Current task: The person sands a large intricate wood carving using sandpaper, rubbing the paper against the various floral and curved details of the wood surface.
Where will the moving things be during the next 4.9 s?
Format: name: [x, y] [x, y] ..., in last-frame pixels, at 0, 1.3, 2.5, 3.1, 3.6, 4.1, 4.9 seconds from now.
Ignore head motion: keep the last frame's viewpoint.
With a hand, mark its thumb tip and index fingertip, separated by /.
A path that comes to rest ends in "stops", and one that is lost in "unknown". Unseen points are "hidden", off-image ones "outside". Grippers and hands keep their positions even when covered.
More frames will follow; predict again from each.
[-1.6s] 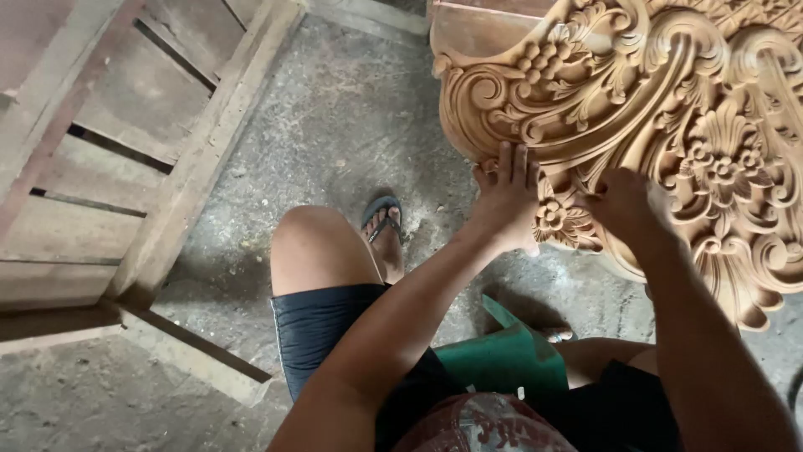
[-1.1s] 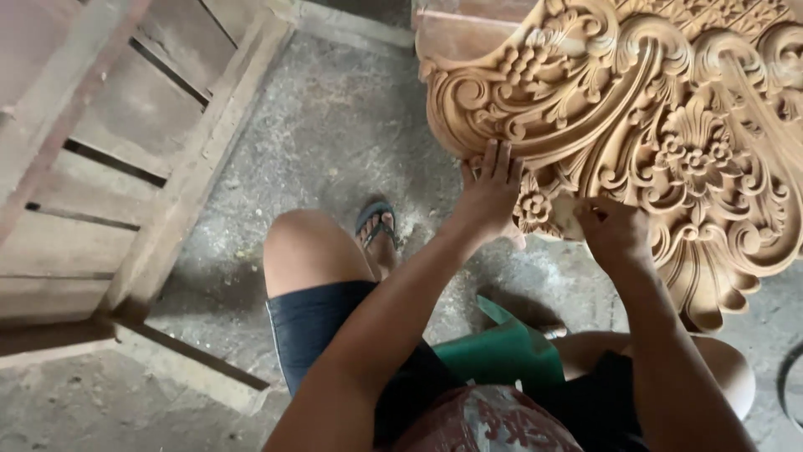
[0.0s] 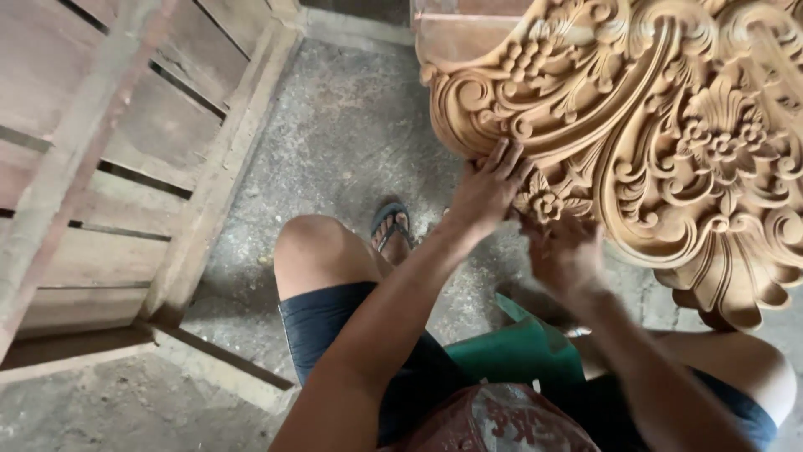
small folded piece of sandpaper: hidden hidden [593, 294] [573, 255] [569, 221] hidden hidden
left hand: [515, 213]/[532, 160] [517, 208]/[523, 158] [596, 244]/[552, 240] [568, 304]/[590, 255] [578, 229]/[586, 215] [572, 195]/[549, 187] [589, 229]/[567, 226]
right hand: [542, 224]/[537, 213] [562, 193]/[551, 195] [583, 279]/[602, 253] [603, 262]/[616, 241] [631, 234]/[660, 207] [622, 237]/[655, 209] [634, 240]/[669, 215]

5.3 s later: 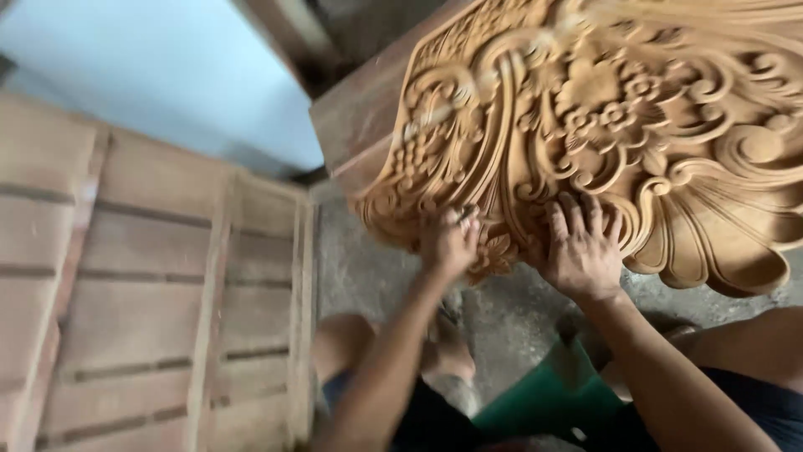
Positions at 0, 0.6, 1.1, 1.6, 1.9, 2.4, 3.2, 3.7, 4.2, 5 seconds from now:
small folded piece of sandpaper: [460, 217] [492, 170] [448, 225] [503, 268] [510, 277] [504, 279] [502, 237] [501, 215] hidden hidden
left hand: [475, 221]/[474, 212] [504, 170]/[505, 154] [462, 230]/[459, 224] [484, 266]/[488, 269] [481, 254]/[492, 249] [488, 277]/[496, 253] [429, 217]/[418, 195] [439, 227]/[421, 200] stops
right hand: [526, 241]/[557, 198] [527, 238]/[544, 201] [527, 234]/[545, 197] [485, 288]/[491, 261] [495, 290]/[488, 275] [515, 296]/[479, 259] [481, 237]/[477, 209] [502, 220]/[481, 204] [475, 201]/[471, 197] [485, 215]/[480, 205]

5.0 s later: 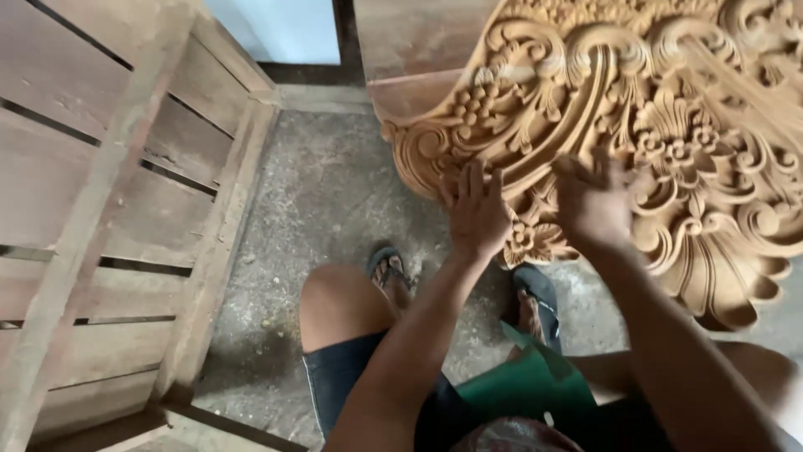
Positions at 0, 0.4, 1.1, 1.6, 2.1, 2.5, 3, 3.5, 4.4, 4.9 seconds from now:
left hand: [497, 196]/[494, 167] [507, 195]/[498, 169] [501, 194]/[497, 174] [494, 192]/[497, 173] [498, 200]/[497, 187] [503, 200]/[499, 180] [505, 196]/[500, 174] [520, 195]/[495, 169] [520, 200]/[507, 170] [527, 190]/[510, 164]
right hand: [563, 212]/[557, 199] [564, 205]/[561, 187] [568, 193]/[562, 182] [561, 178]/[552, 166] [546, 191]/[543, 170] [546, 179]/[550, 174] [565, 236]/[560, 230] [593, 220]/[574, 204] [627, 138]/[623, 145] [623, 104]/[621, 110]

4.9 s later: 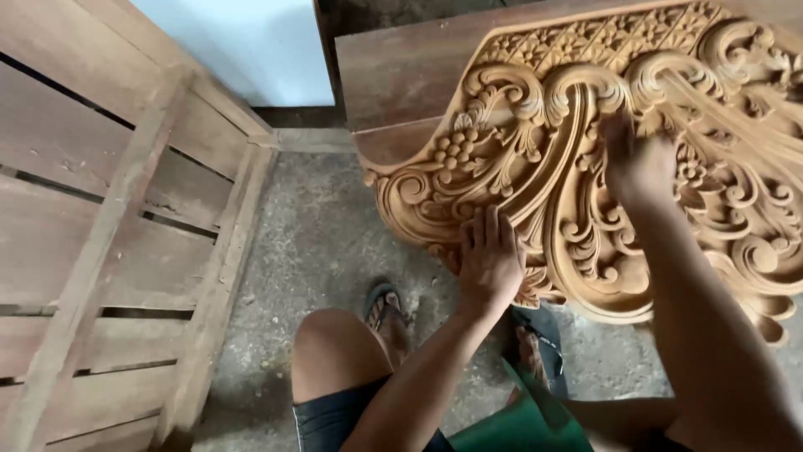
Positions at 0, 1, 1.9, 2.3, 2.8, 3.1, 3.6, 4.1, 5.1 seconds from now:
small folded piece of sandpaper: hidden hidden hidden hidden hidden [603, 327] [571, 343] [538, 342] [548, 275]
left hand: [519, 238]/[500, 211] [517, 247]/[499, 217] [511, 253]/[491, 221] [509, 248]/[491, 218] [507, 237]/[501, 217] [601, 338]/[571, 287] [574, 405]/[589, 380] [570, 399]/[562, 340] [560, 283]/[561, 259]
right hand: [611, 144]/[610, 149] [581, 99]/[605, 60] [577, 148]/[568, 146] [546, 171]/[549, 171] [522, 265]/[519, 260] [628, 338]/[615, 326] [557, 364]/[546, 347] [544, 348]/[536, 352] [607, 272]/[631, 230]

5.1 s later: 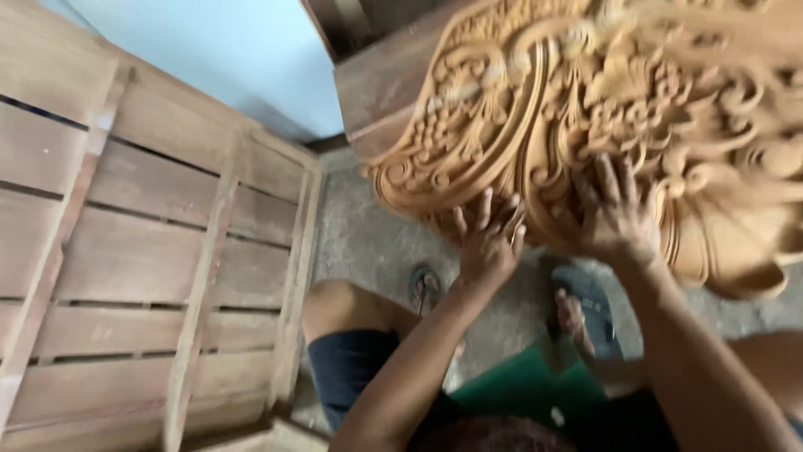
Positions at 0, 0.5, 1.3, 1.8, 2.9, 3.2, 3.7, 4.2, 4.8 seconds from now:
small folded piece of sandpaper: [512, 223] [497, 246] [476, 189] [464, 158] hidden hidden [512, 7] [503, 180] [500, 217]
left hand: [523, 229]/[523, 207] [508, 251]/[510, 223] [485, 227]/[487, 221] [474, 175]/[473, 176] [546, 63]/[538, 44] [546, 79]/[542, 49] [523, 29]/[515, 37] [510, 185]/[510, 163] [487, 266]/[495, 262]
right hand: [559, 209]/[581, 163] [556, 211]/[577, 167] [553, 206]/[575, 164] [551, 207]/[574, 165] [547, 215]/[567, 174] [551, 220]/[573, 174] [532, 205]/[552, 166] [536, 220]/[568, 168] [509, 281]/[507, 263]

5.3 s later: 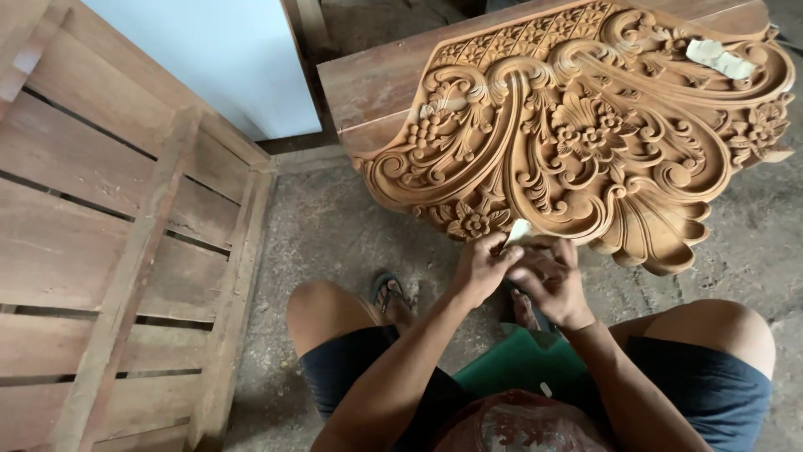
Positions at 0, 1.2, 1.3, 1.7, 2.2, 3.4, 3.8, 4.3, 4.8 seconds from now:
small folded piece of sandpaper: [517, 234] [576, 134] [550, 140] hidden hidden [539, 215] hidden hidden hidden
left hand: [516, 252]/[515, 251] [509, 201]/[476, 168] [513, 205]/[482, 167] [508, 210]/[483, 176] [504, 208]/[484, 176] [499, 203]/[483, 173] stops
right hand: [520, 268]/[519, 256] [565, 137]/[565, 135] [553, 151]/[555, 139] [556, 143]/[555, 135] [559, 169]/[560, 162] [542, 206]/[542, 180] [529, 219]/[522, 191] [540, 229]/[530, 208] [553, 218]/[571, 215]

